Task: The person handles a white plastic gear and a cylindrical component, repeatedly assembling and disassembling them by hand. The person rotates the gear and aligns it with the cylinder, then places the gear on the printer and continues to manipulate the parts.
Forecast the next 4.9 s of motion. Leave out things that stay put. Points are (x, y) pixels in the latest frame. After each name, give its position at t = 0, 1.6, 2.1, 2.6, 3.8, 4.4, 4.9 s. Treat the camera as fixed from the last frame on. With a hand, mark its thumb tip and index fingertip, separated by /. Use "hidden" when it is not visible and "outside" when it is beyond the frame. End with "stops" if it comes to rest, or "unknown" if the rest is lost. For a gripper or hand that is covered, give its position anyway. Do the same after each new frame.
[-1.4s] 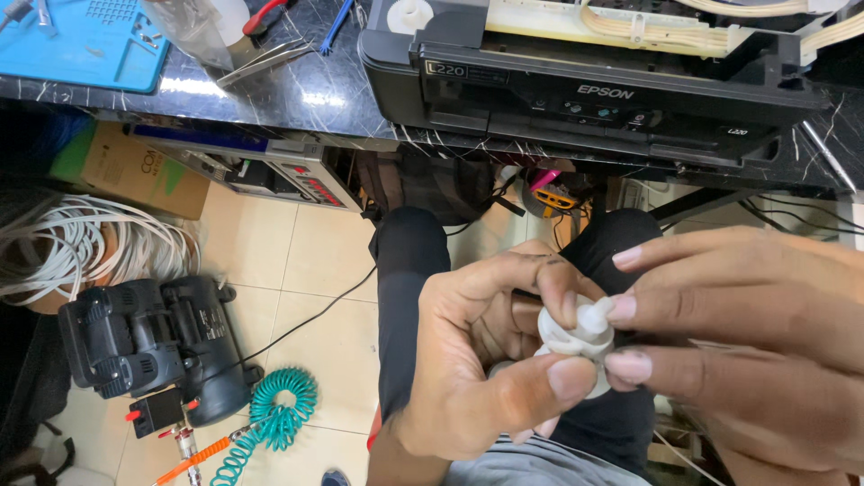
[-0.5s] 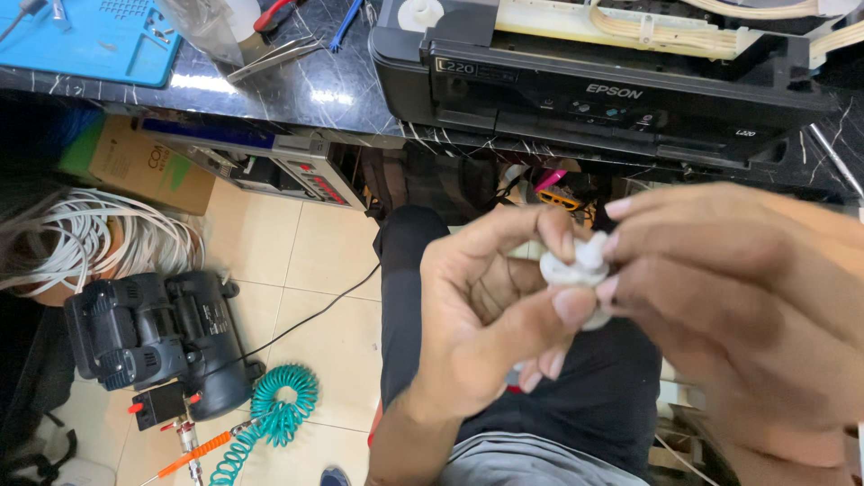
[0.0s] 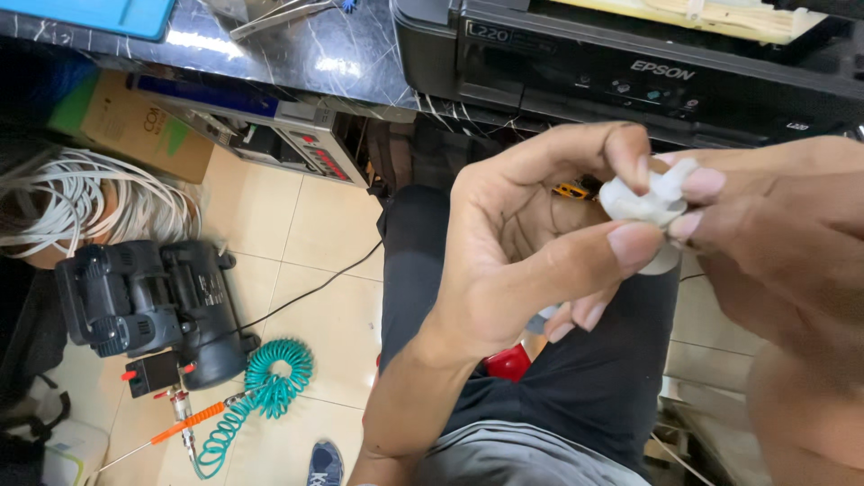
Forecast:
white plastic cylindrical hub with gray shaft: (645, 207) (660, 222) (659, 226) (658, 234) (643, 219) (628, 182) (638, 171)
left hand: (646, 231)/(645, 184) (668, 245)/(655, 196) (660, 251)/(655, 203) (661, 262)/(657, 210) (632, 226)/(626, 187) (659, 189)/(599, 153) (654, 183)/(604, 185)

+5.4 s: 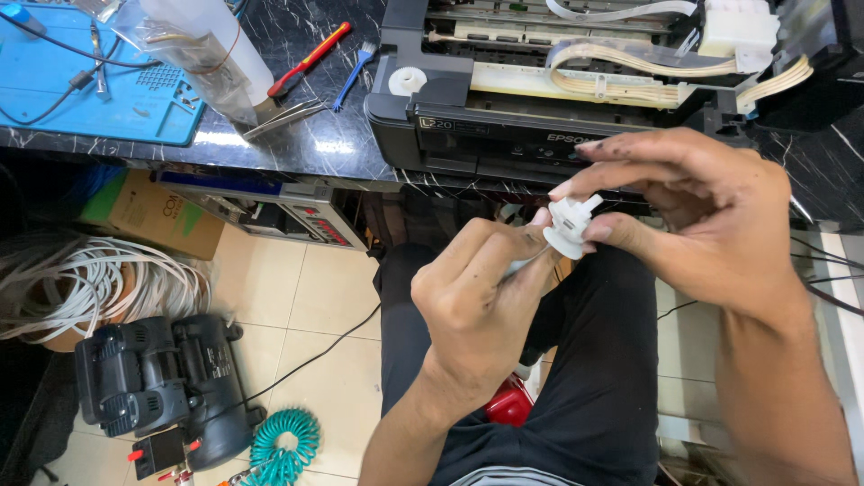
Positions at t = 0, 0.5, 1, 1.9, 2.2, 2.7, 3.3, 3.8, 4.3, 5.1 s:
white plastic cylindrical hub with gray shaft: (567, 227) (566, 241) (484, 213) (379, 203) (380, 206) (400, 221) (418, 228) (441, 230) (472, 215) (486, 195)
white plastic gear: (408, 82) (408, 82) (408, 82) (407, 80) (404, 80) (434, 166) (431, 202) (459, 206) (485, 197) (497, 180)
left hand: (561, 227)/(541, 248) (542, 229)/(527, 254) (521, 232)/(458, 201) (395, 194)/(366, 179) (397, 194)/(358, 183) (418, 207)/(369, 195) (447, 217)/(391, 206) (469, 224)/(424, 200) (483, 232)/(451, 215) (489, 218)/(465, 205)
right hand: (584, 235)/(605, 156) (587, 253)/(616, 172) (502, 217)/(516, 155) (406, 91)/(401, 79) (398, 88)/(397, 74) (424, 186)/(447, 151) (453, 233)/(447, 218) (467, 232)/(482, 197) (498, 228)/(480, 174) (505, 198)/(483, 156)

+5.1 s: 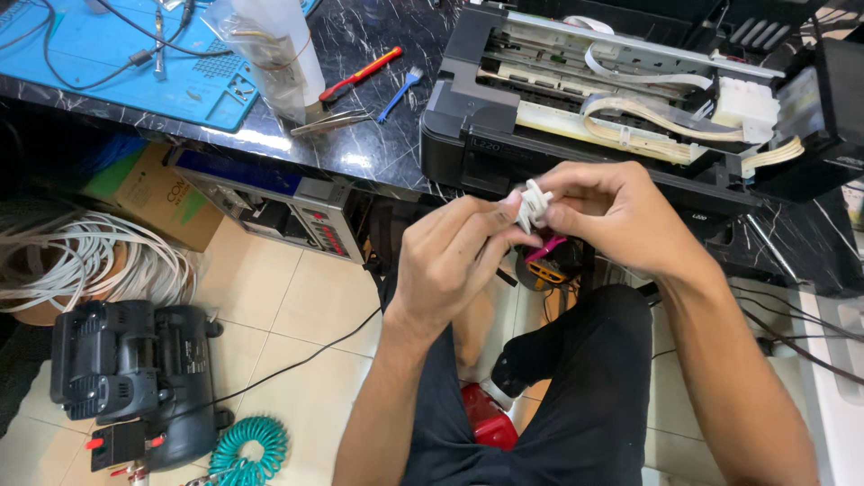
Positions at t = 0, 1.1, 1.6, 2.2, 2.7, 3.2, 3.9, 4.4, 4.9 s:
white plastic cylindrical hub with gray shaft: (527, 212) (542, 226) (561, 232) (564, 224) (566, 228) (563, 230) (558, 226) (562, 231) (569, 232)
white plastic gear: (537, 201) (555, 219) (574, 222) (575, 213) (578, 218) (575, 220) (567, 213) (571, 218) (579, 221)
left hand: (532, 231)/(513, 216) (547, 236)/(532, 213) (557, 247)/(549, 235) (569, 228)/(556, 220) (561, 235)/(558, 217) (563, 238)/(553, 217) (572, 241)/(548, 237) (568, 238)/(550, 233) (574, 245)/(555, 236)
right hand: (540, 218)/(522, 179) (558, 227)/(557, 203) (591, 243)/(568, 196) (583, 226)/(564, 188) (585, 238)/(571, 194) (580, 243)/(569, 194) (573, 220)/(561, 196) (578, 214)/(556, 187) (592, 217)/(562, 205)

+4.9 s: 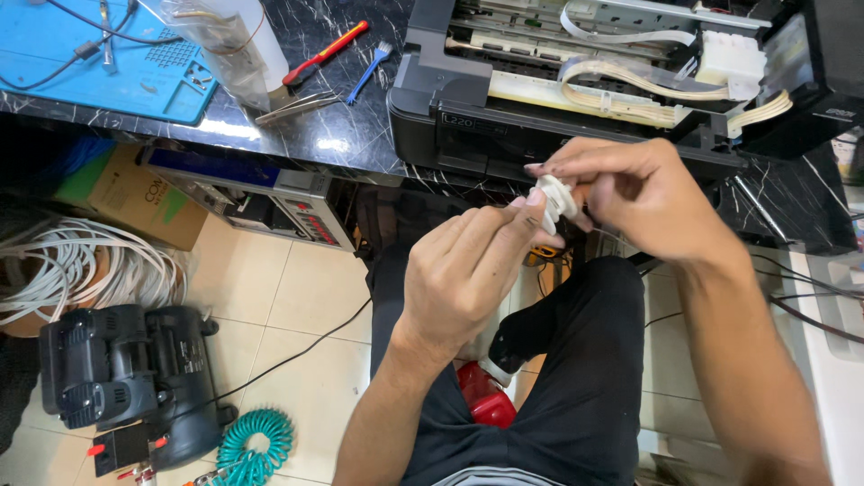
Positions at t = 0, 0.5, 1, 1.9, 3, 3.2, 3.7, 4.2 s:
white plastic cylindrical hub with gray shaft: (547, 209) (549, 213) (546, 215) (544, 233) (551, 222) (542, 227) (597, 258) (756, 216)
white plastic gear: (559, 196) (559, 200) (558, 203) (558, 216) (566, 211) (565, 208) (625, 246) (784, 202)
left hand: (553, 223)/(532, 214) (552, 224)/(535, 215) (553, 232)/(535, 218) (556, 247)/(528, 225) (559, 240)/(535, 219) (567, 235)/(543, 186) (613, 268)/(629, 226) (758, 199)/(796, 169)
right hand: (573, 191)/(542, 179) (569, 208)/(564, 181) (567, 230)/(544, 179) (553, 219)/(547, 186) (579, 234)/(559, 183) (573, 218)/(555, 181) (624, 258)/(623, 215) (754, 237)/(772, 189)

